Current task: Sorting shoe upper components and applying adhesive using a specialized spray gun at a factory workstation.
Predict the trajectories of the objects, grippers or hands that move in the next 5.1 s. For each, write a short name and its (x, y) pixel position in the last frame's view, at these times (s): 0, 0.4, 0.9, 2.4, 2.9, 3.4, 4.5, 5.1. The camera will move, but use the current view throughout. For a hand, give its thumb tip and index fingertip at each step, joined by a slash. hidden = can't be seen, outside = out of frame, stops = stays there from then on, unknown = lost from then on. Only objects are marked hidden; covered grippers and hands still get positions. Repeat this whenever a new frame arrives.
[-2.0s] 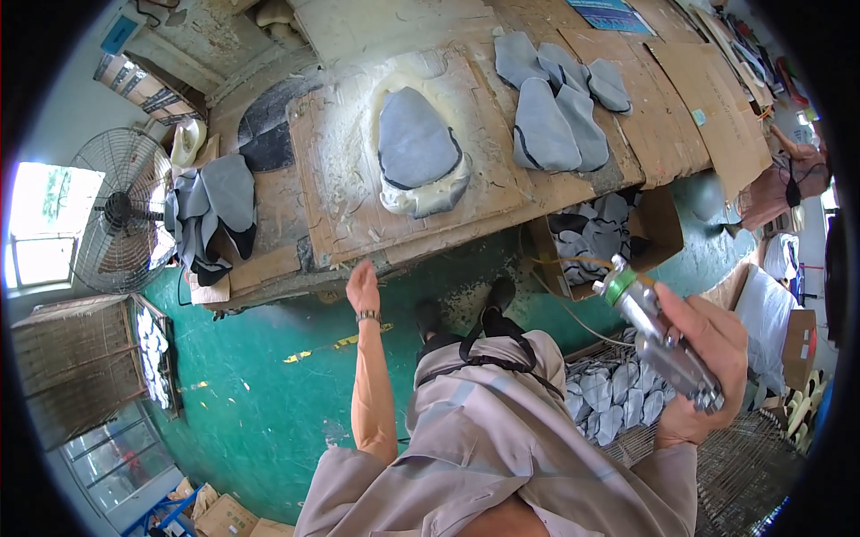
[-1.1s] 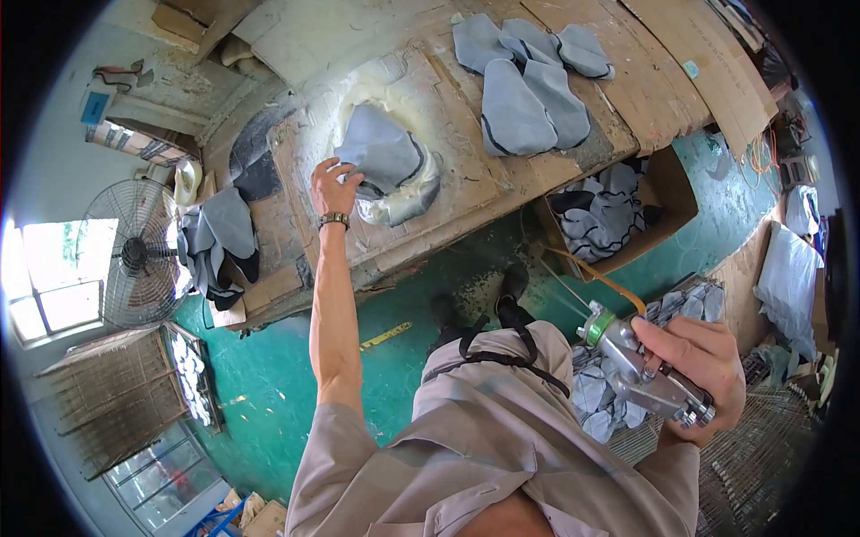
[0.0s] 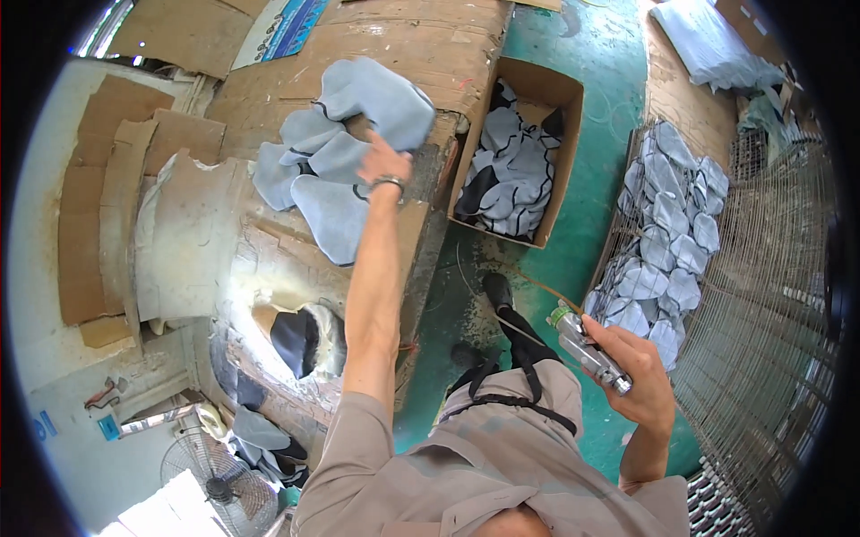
metal adhesive spray gun: (587, 349) (515, 337) (403, 381) (245, 426) (252, 406) stops
grey fabric shoe upper: (386, 105) (408, 117) stops
grey fabric shoe upper: (259, 430) (259, 430) (259, 430) (259, 430) (259, 430) (263, 425) (267, 423) (271, 333)
left hand: (404, 157)/(370, 135) (467, 315)/(466, 305) (443, 423)/(443, 419) (271, 432)/(277, 423) (275, 417)/(265, 422) (282, 438)/(277, 447) (277, 431)/(290, 412) (270, 388)/(278, 363)
right hand: (600, 369)/(588, 318) (537, 345)/(514, 298) (438, 386)/(396, 347) (489, 400)/(494, 375) (461, 389)/(469, 366) (424, 399)/(427, 374) (247, 406)/(251, 404) (280, 317)/(282, 319)

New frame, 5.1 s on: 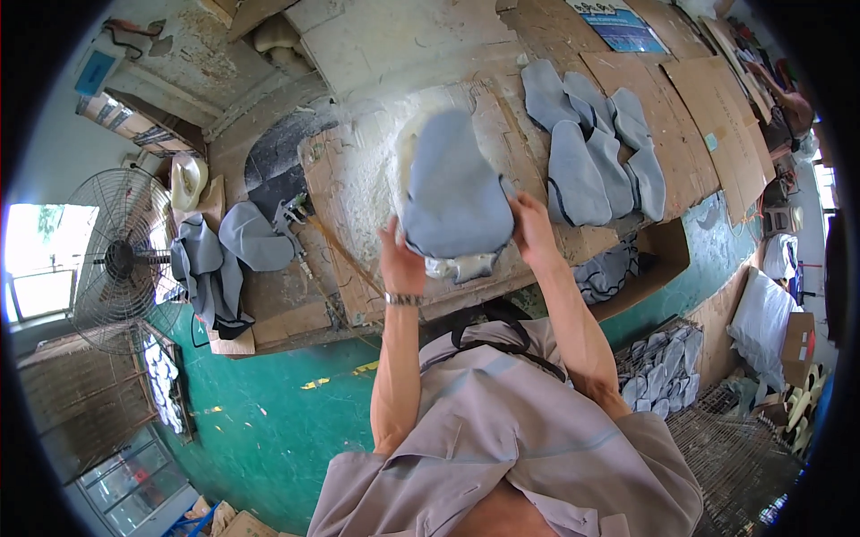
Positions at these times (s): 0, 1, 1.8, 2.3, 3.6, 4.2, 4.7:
grey fabric shoe upper: (454, 188) (435, 187) (447, 194) (447, 194) hidden hidden hidden
grey fabric shoe upper: (255, 236) (255, 236) (280, 256) (399, 308) (456, 184) (444, 184) (444, 184)
bunch of grey and black shoe uppers: (208, 273) (208, 273) (208, 273) (208, 273) (208, 273) (210, 265) (263, 248)
left hand: (375, 230)/(398, 214) (384, 223)/(368, 221) (266, 250)/(253, 234) (353, 306)/(358, 265) (446, 134)/(424, 122) (224, 280)/(186, 275) (285, 275)/(272, 260)
right hand: (507, 194)/(500, 196) (443, 226)/(437, 205) (449, 225)/(444, 200) (401, 309)/(406, 292) (436, 215)/(435, 196) stops

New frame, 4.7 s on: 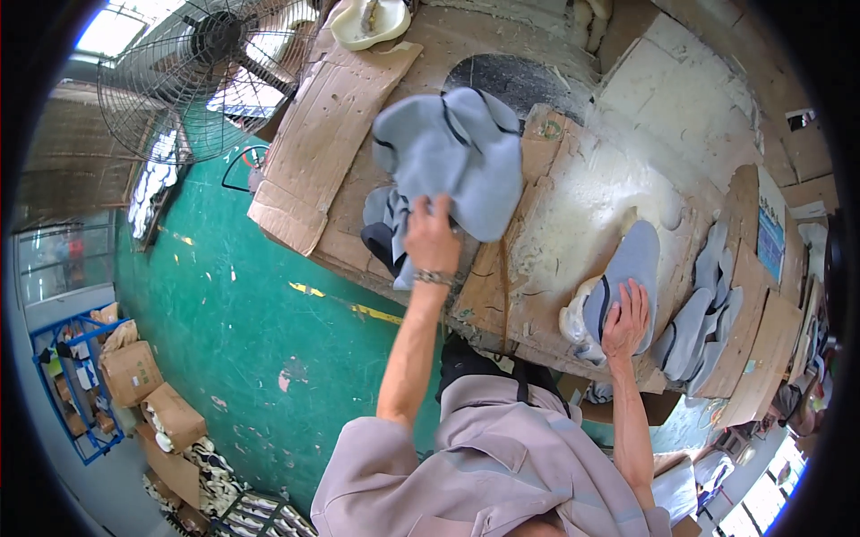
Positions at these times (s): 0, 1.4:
bunch of grey and black shoe uppers: (437, 175) (477, 315)
left hand: (442, 225)/(446, 200) (591, 360)/(606, 281)
right hand: (620, 306)/(626, 287) (671, 371)/(666, 344)

